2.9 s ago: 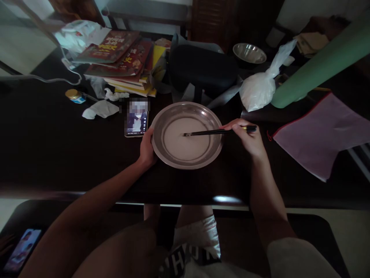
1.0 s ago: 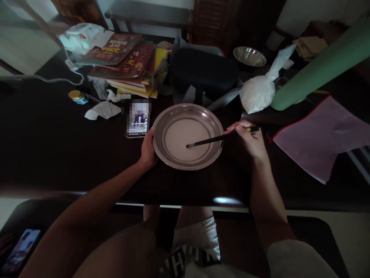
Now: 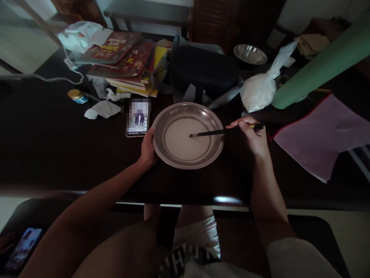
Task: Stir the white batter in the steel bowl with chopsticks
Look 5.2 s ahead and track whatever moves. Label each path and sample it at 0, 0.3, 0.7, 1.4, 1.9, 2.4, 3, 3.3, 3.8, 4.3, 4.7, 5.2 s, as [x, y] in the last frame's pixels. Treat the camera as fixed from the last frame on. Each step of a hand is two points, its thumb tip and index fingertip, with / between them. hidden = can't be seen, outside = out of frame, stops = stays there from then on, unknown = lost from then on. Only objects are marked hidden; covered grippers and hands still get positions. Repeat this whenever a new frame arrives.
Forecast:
pair of black chopsticks: [226, 130] [225, 130] [226, 132] [226, 130] [219, 137] [220, 131] [218, 137] [225, 135] [219, 133] [229, 132] [227, 134] [217, 135]

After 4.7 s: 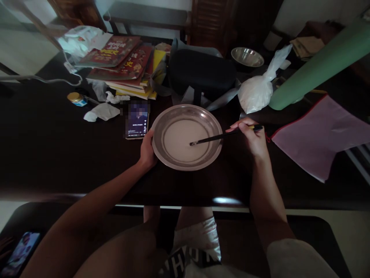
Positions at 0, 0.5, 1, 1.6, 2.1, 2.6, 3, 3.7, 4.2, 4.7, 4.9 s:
pair of black chopsticks: [226, 135] [216, 136] [226, 133] [219, 133] [227, 135] [216, 136] [216, 133] [215, 134] [224, 133] [220, 137] [223, 130]
right hand: [235, 124]/[228, 128] [229, 128]/[223, 131] [234, 125]/[227, 128] [230, 127]/[225, 130] [235, 124]/[229, 128] [229, 128]/[223, 131] [229, 128]/[223, 131] [228, 128]/[222, 131] [233, 125]/[227, 128] stops

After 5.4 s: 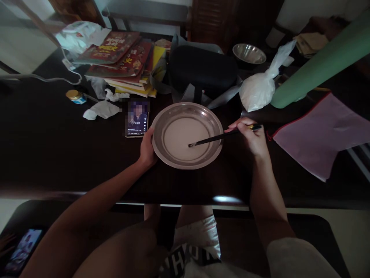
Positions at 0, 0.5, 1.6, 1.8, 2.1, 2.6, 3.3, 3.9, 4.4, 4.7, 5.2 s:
pair of black chopsticks: [225, 136] [217, 132] [220, 129] [220, 136] [226, 135] [216, 135] [216, 135] [224, 135] [216, 133] [216, 136] [222, 131]

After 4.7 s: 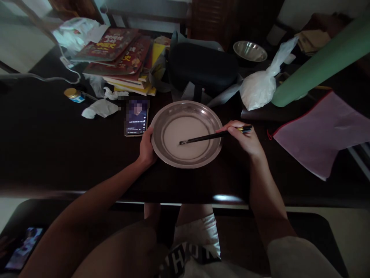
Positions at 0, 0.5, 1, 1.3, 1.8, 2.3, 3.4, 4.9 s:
pair of black chopsticks: [216, 135] [222, 130] [222, 135] [226, 132] [218, 135] [220, 129] [223, 129] [223, 136]
right hand: [229, 126]/[223, 129] [232, 124]/[226, 127] [232, 124]/[225, 128] [235, 122]/[228, 126] [231, 125]/[224, 129] [233, 123]/[226, 127] [235, 122]/[228, 126] [236, 121]/[229, 126]

